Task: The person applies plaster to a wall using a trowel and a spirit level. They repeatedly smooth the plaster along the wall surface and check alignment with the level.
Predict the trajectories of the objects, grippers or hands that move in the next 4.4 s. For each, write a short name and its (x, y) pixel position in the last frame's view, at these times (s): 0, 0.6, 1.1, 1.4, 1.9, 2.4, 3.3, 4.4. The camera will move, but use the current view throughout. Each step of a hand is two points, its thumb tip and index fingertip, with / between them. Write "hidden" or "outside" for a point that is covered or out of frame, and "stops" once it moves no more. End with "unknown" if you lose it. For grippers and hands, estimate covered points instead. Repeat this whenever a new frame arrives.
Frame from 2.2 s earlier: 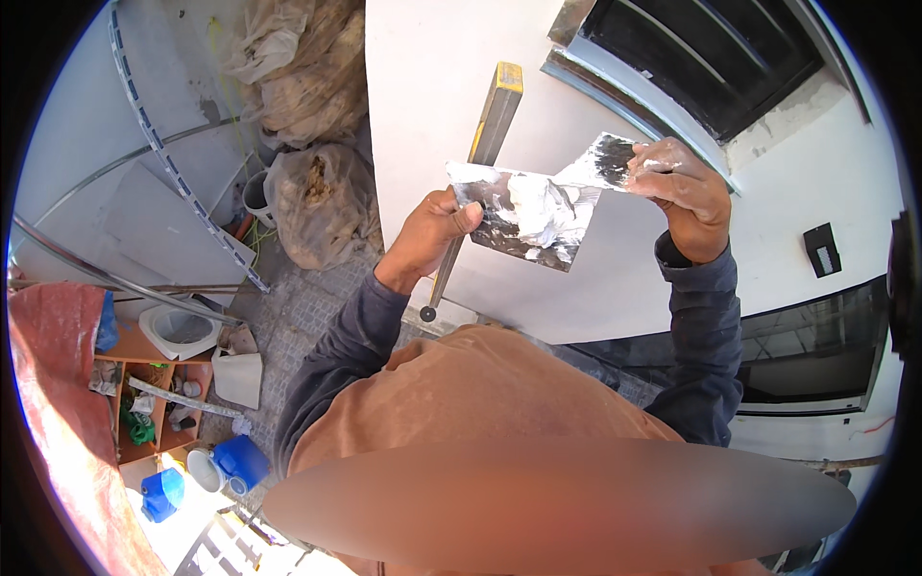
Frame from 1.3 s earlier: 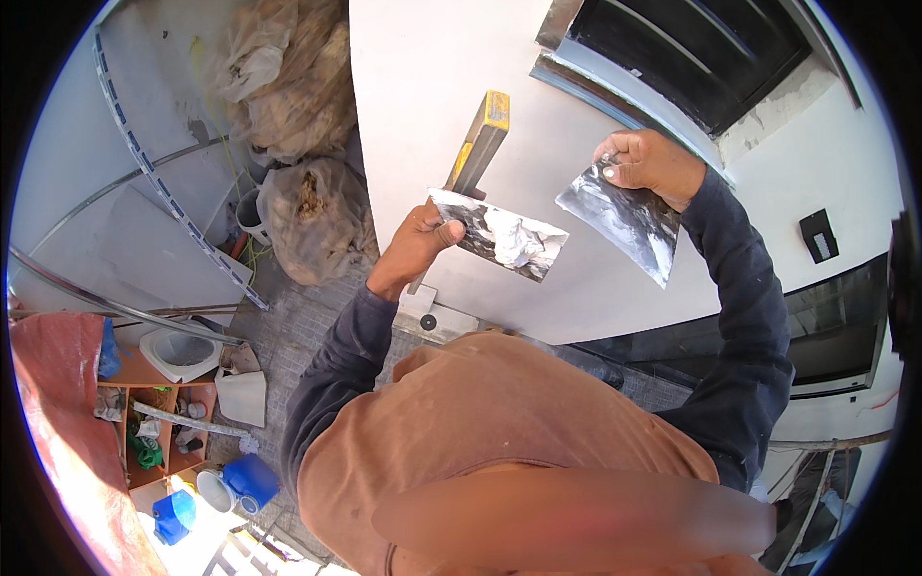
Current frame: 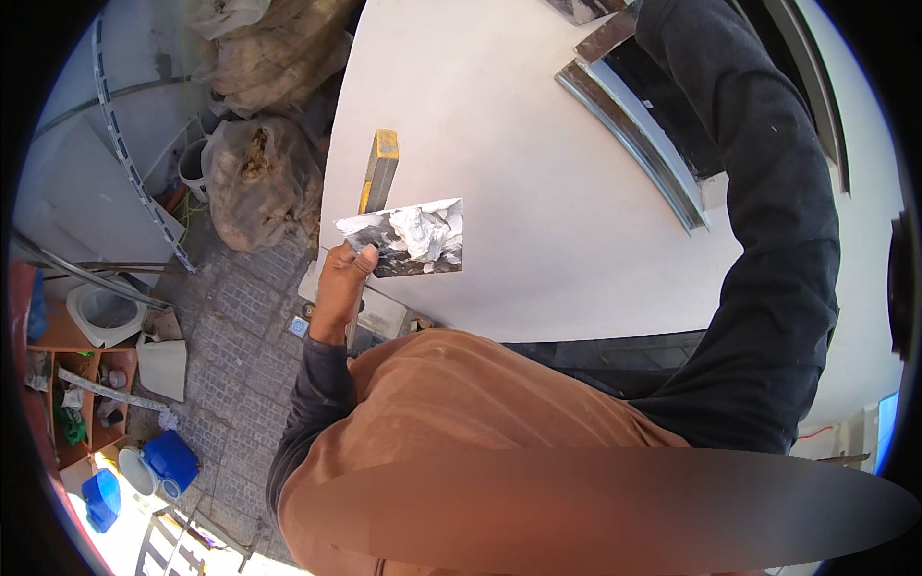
steel plastering blade loaded with white plaster: (406, 238) (405, 237) (404, 236) (404, 234) (409, 233) (420, 236) (427, 244) (429, 241)
bare steel plastering blade with smears: (583, 9) (586, 18) (583, 18) (582, 20) (594, 18) outside outside outside
silver and yellow spirit level: (370, 204) (369, 205) (368, 203) (369, 202) (375, 199) (385, 199) (396, 201) (398, 198)
left hand: (372, 250)/(387, 238) (369, 249)/(385, 241) (368, 247)/(384, 239) (370, 246)/(384, 236) (371, 243)/(388, 234) (379, 241)/(395, 233) (388, 244)/(403, 234) (389, 240)/(403, 230)

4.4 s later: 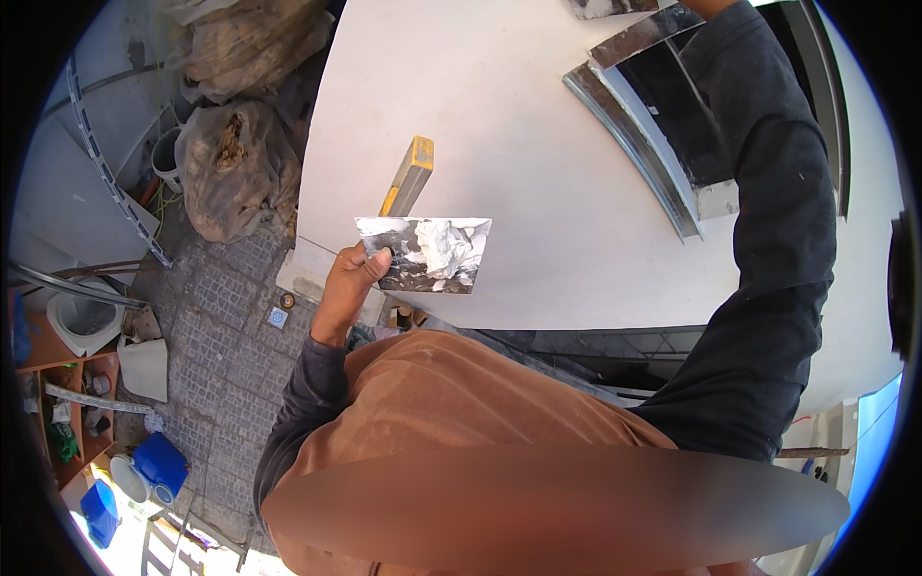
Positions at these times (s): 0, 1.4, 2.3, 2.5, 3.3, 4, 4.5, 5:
steel plastering blade loaded with white plaster: (428, 253) (401, 136) (372, 244) (378, 245) (388, 252) (392, 250) stops
bare steel plastering blade with smears: (611, 7) (478, 309) outside outside (599, 1) stops
silver and yellow spirit level: (395, 207) (407, 191) (368, 199) (371, 200) (381, 205) (384, 203) stops
left hand: (386, 254)/(399, 241) (348, 140)/(383, 102) (318, 234)/(346, 223) (323, 237)/(349, 229) (332, 241)/(359, 237) (334, 235)/(364, 237) stops
right hand: outside (492, 317)/(474, 285) outside outside outside outside outside outside

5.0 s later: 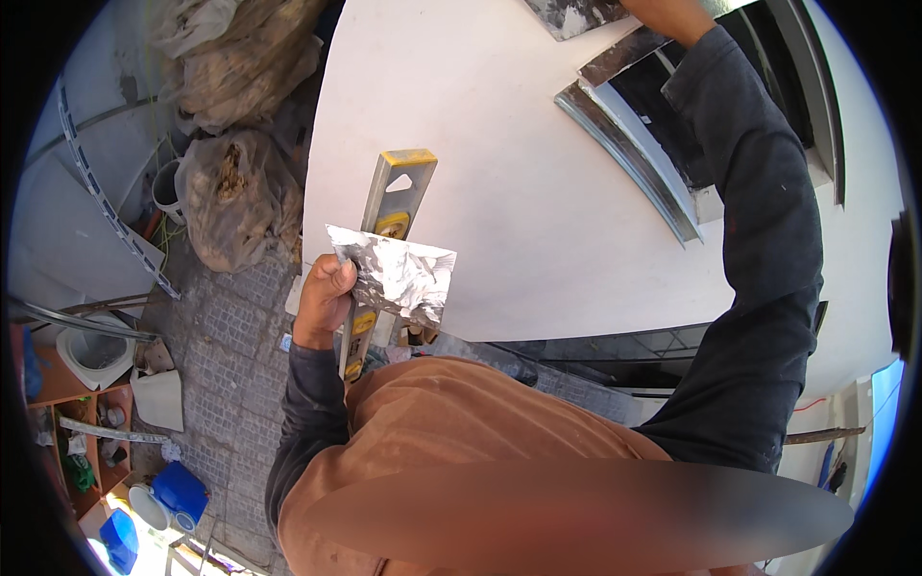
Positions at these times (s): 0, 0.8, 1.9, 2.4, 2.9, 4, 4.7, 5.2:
steel plastering blade loaded with white plaster: (399, 275) (366, 177) outside (537, 147) (592, 13) outside outside outside
bare steel plastering blade with smears: (575, 16) (661, 159) (441, 279) (441, 240) (447, 208) (487, 297) (485, 314) (479, 299)
silver and yellow spirit level: (388, 230) (373, 248) (584, 28) outside outside (710, 209) (714, 240) (669, 126)
left hand: (345, 266)/(369, 262) (304, 182)/(342, 146) outside (537, 79)/(542, 74) outside unknown
right hand: outside (695, 172)/(691, 137) (448, 238)/(451, 218) (456, 197)/(465, 191) (468, 168)/(475, 164) (514, 265)/(513, 262) (513, 281)/(510, 272) (501, 259)/(502, 250)

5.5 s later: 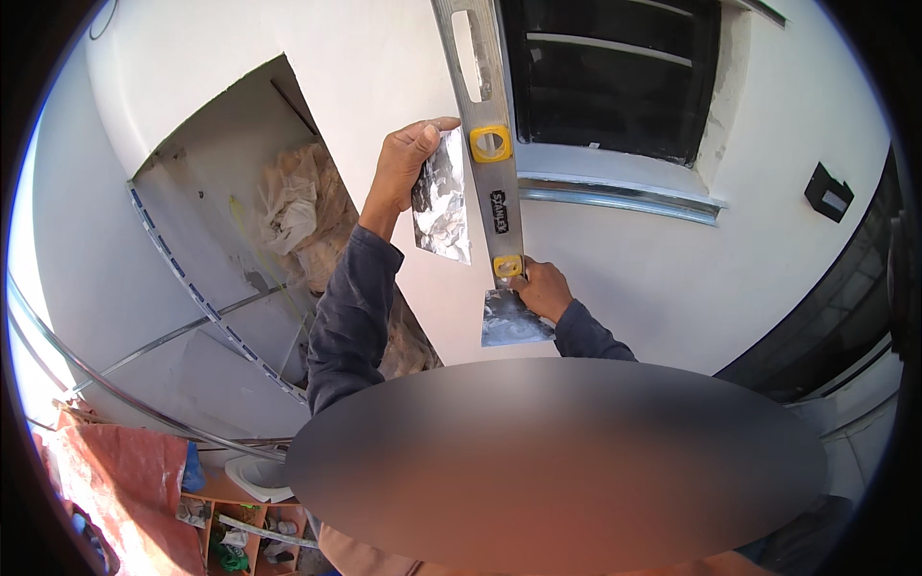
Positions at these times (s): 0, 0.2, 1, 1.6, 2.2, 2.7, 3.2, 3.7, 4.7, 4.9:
steel plastering blade loaded with white plaster: (442, 199) (441, 195) (455, 173) (448, 169) (449, 166) (451, 164) (451, 164) (455, 167) stops
bare steel plastering blade with smears: (514, 320) (512, 310) (511, 295) (504, 300) (501, 299) (505, 298) stops
silver and yellow spirit level: (473, 58) (471, 51) (489, 58) (474, 59) (470, 58) (485, 69) (496, 106) (498, 100) (491, 63) (488, 63)
left hand: (435, 127)/(455, 128) (442, 122)/(458, 126) (467, 107)/(473, 115) (459, 107)/(464, 115) (456, 104)/(462, 111) (460, 103)/(465, 107) (460, 104)/(465, 107) (462, 104)/(468, 107) (468, 108)/(473, 116) (466, 110)/(471, 119)
right hand: (512, 280)/(519, 269) (509, 271)/(515, 259) (511, 259)/(520, 251) (506, 257)/(518, 243) (503, 256)/(514, 248) stops

